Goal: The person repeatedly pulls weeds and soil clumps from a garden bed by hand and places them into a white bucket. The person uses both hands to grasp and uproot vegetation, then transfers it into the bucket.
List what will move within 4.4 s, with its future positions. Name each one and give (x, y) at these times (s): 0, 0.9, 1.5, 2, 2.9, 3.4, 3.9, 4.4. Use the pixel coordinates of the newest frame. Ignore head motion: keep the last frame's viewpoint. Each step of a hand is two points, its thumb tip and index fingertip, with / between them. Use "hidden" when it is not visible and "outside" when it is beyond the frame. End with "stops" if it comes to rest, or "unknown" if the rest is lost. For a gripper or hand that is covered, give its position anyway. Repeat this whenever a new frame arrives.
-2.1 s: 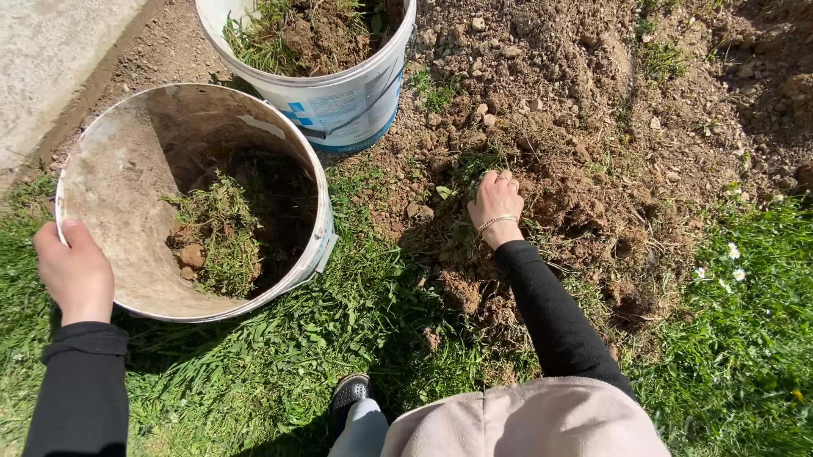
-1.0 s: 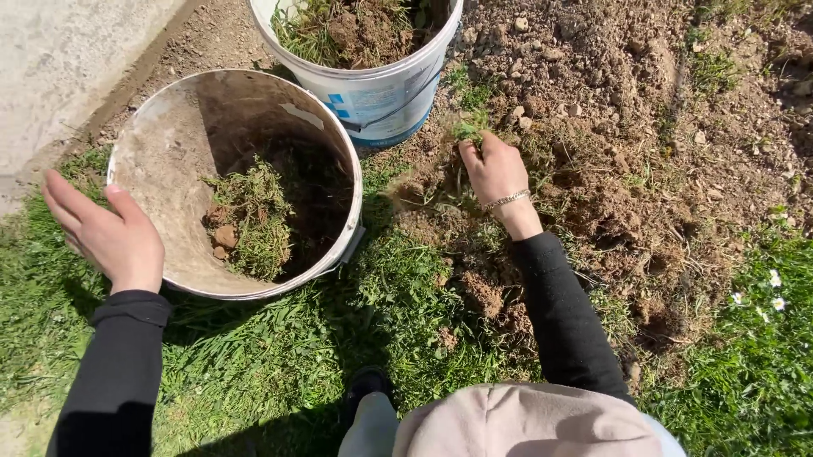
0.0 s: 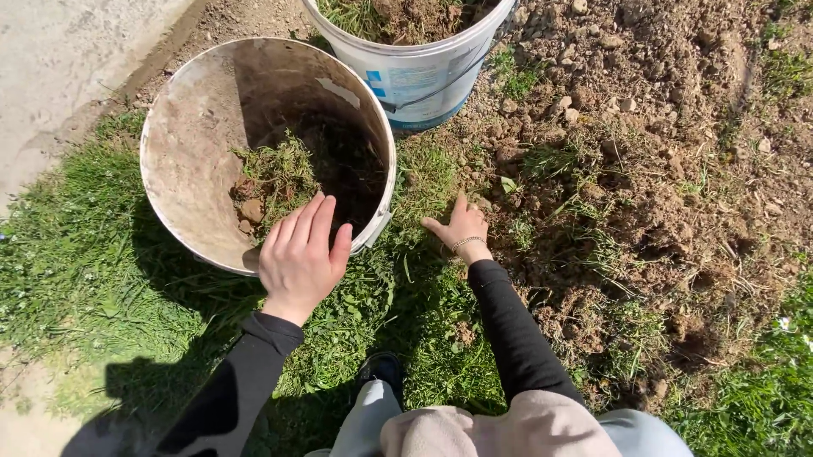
large grassy sod clump: (429, 180) (439, 167) (465, 140) (442, 169) (442, 157) (283, 91) (289, 158) (289, 158)
left hand: (352, 229)/(333, 201) (348, 225)/(333, 213) (349, 226)/(333, 215) (345, 226)/(329, 217) (349, 226)/(333, 222) (349, 229)/(333, 238) (332, 232)/(325, 230) (338, 234)/(333, 228)
right hand: (421, 221)/(460, 196) (428, 227)/(450, 189) (448, 184)/(472, 142) (426, 223)/(446, 192) (447, 195)/(462, 141) (303, 152)/(277, 73) (427, 135)/(426, 112) (561, 165)/(552, 158)

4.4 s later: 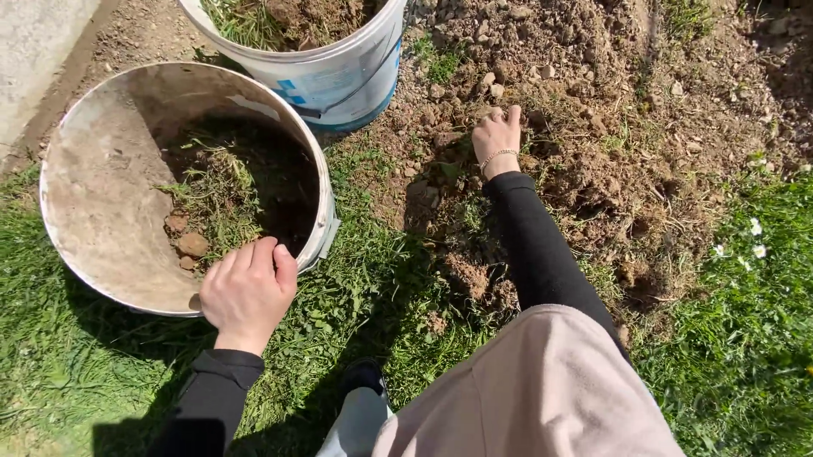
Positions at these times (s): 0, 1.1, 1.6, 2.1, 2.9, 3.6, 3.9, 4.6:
small grass tuft with soil clod: (489, 131) (396, 189) (388, 175) (210, 182) (206, 219) stops
soil clump with dry grass and roots: hidden hidden hidden hidden (497, 114) (509, 111) (435, 140) (387, 172)
right hand: (492, 142)/(483, 137) (393, 194)/(402, 177) (388, 170)/(391, 168) (266, 134)/(274, 120) (432, 140)/(441, 136) (507, 126)/(507, 112) (428, 149)/(434, 135) (406, 193)/(390, 151)

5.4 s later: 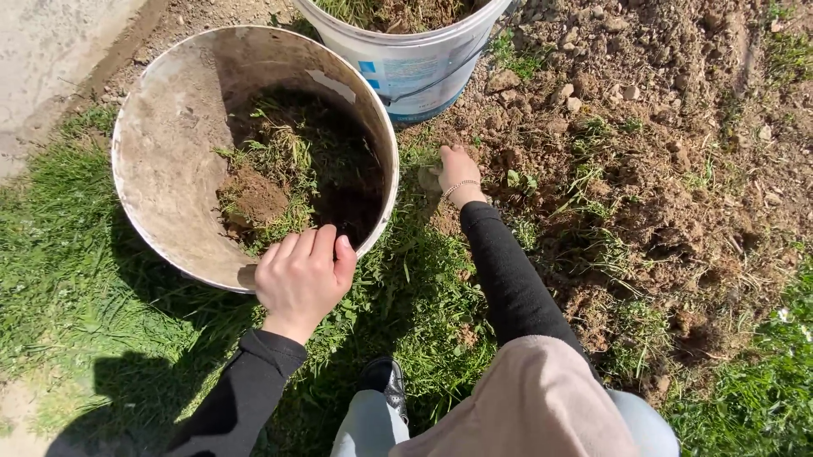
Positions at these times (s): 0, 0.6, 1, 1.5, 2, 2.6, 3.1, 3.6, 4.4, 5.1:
soil clump with dry grass and roots: (434, 175) (447, 184) (446, 175) (290, 117) (291, 145) stops
leafy weed clump with soil: hidden hidden hidden hidden (508, 224) (505, 228) (417, 158) (437, 184) (430, 148) (439, 160)
left hand: (345, 240)/(332, 235) (344, 239)/(330, 237) (347, 238)/(331, 236) (338, 239)/(323, 254) (338, 238)/(329, 239) (337, 238)/(326, 238) (336, 232)/(326, 243) (336, 239)/(323, 246) (340, 245)/(324, 252) (343, 249)/(328, 256)
right hand: (446, 168)/(439, 156) (451, 192)/(448, 181) (458, 175)/(462, 167) (314, 137)/(321, 101) (513, 242)/(508, 232) (506, 213)/(513, 211) (427, 144)/(434, 149) (454, 196)/(449, 163) (445, 158)/(453, 153) (440, 184)/(461, 162)

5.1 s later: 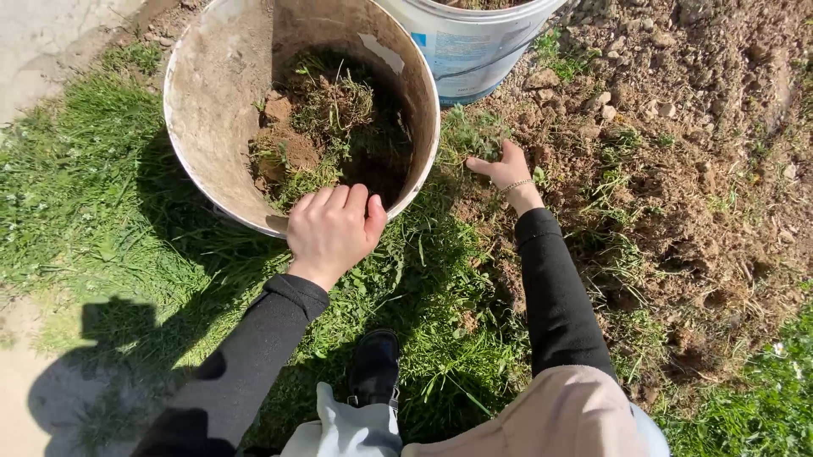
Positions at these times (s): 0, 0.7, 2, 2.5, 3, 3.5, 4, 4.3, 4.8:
leafy weed clump with soil: (470, 140) (334, 100) hidden hidden hidden hidden hidden hidden hidden
small soil clod with weed leaves: hidden hidden (494, 196) (382, 69) hidden hidden hidden hidden hidden
brown rooty soil clump: hidden hidden hidden hidden hidden hidden hidden (629, 193) (586, 172)
left hand: (376, 199)/(359, 206) (367, 195)/(355, 206) (369, 197)/(355, 203) (365, 188)/(350, 202) (363, 182)/(349, 197) (361, 182)/(349, 198) (360, 180)/(349, 200) (358, 180)/(349, 194) (363, 192)/(350, 199)
right hand: (468, 163)/(490, 146) (374, 136)/(365, 87) (488, 216)/(487, 198) (382, 103)/(397, 33) (485, 225)/(491, 221) (581, 232)/(659, 177) (574, 209)/(599, 175) (619, 208)/(616, 174) (560, 190)/(579, 155)

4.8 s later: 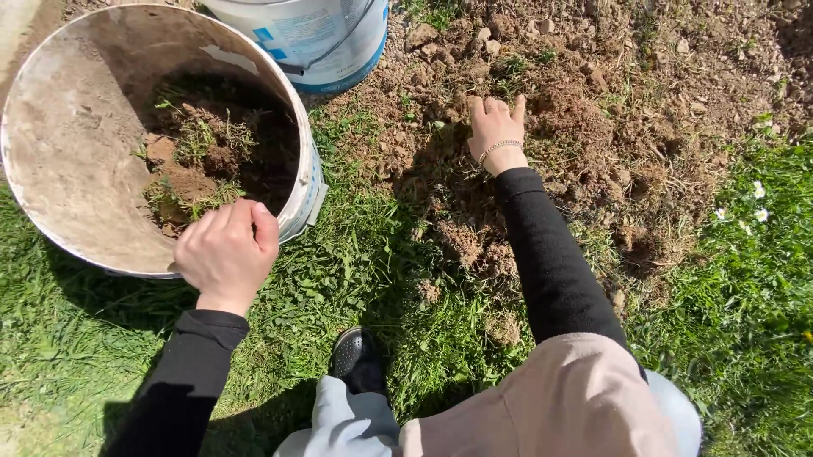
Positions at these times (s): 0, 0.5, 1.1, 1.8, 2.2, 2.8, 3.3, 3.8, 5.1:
brown rooty soil clump: (486, 117) (433, 137) (399, 149) (383, 155) (194, 94) hidden hidden hidden hidden
bushy green weed clump: hidden hidden hidden hidden hidden (520, 159) (513, 153) (394, 148) (363, 160)
left hand: (258, 208)/(252, 219) (261, 208)/(257, 216) (261, 207)/(256, 216) (260, 209)/(255, 217) (257, 218)/(246, 236) (260, 214)/(252, 229) (260, 215)/(253, 231) (253, 215)/(249, 228) (261, 216)/(255, 224)
right hand: (471, 141)/(476, 102) (448, 151)/(438, 141) (381, 183)/(395, 120) (374, 179)/(372, 152) (199, 129)/(182, 74) (422, 138)/(421, 138) (513, 177)/(517, 164) (394, 185)/(382, 174) (383, 180)/(382, 171)

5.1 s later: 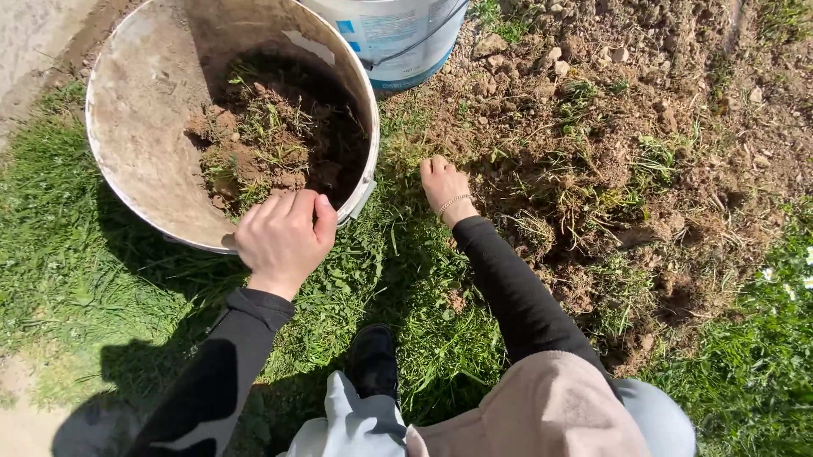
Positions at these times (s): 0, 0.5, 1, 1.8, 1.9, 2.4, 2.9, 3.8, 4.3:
bushy green weed clump: (413, 155) (445, 83) (440, 98) outside (174, 87) (220, 142) stops
thin grass tuft with roots: hidden hidden hidden hidden hidden hidden (558, 207) (572, 169) (460, 158)
left hand: (322, 200)/(314, 206) (317, 197)/(310, 204) (321, 198)/(312, 204) (321, 197)/(306, 228) (327, 200)/(313, 223) (320, 201)/(308, 216) (307, 212)/(296, 220) (313, 200)/(304, 215) (315, 202)/(307, 215)
right hand: (429, 178)/(429, 169) (453, 112)/(470, 106) (447, 131)/(460, 121) (238, 20)/outside (236, 105)/(198, 71) (344, 118)/(365, 102) (252, 150)/(271, 65) (535, 180)/(559, 188) (454, 196)/(465, 185)

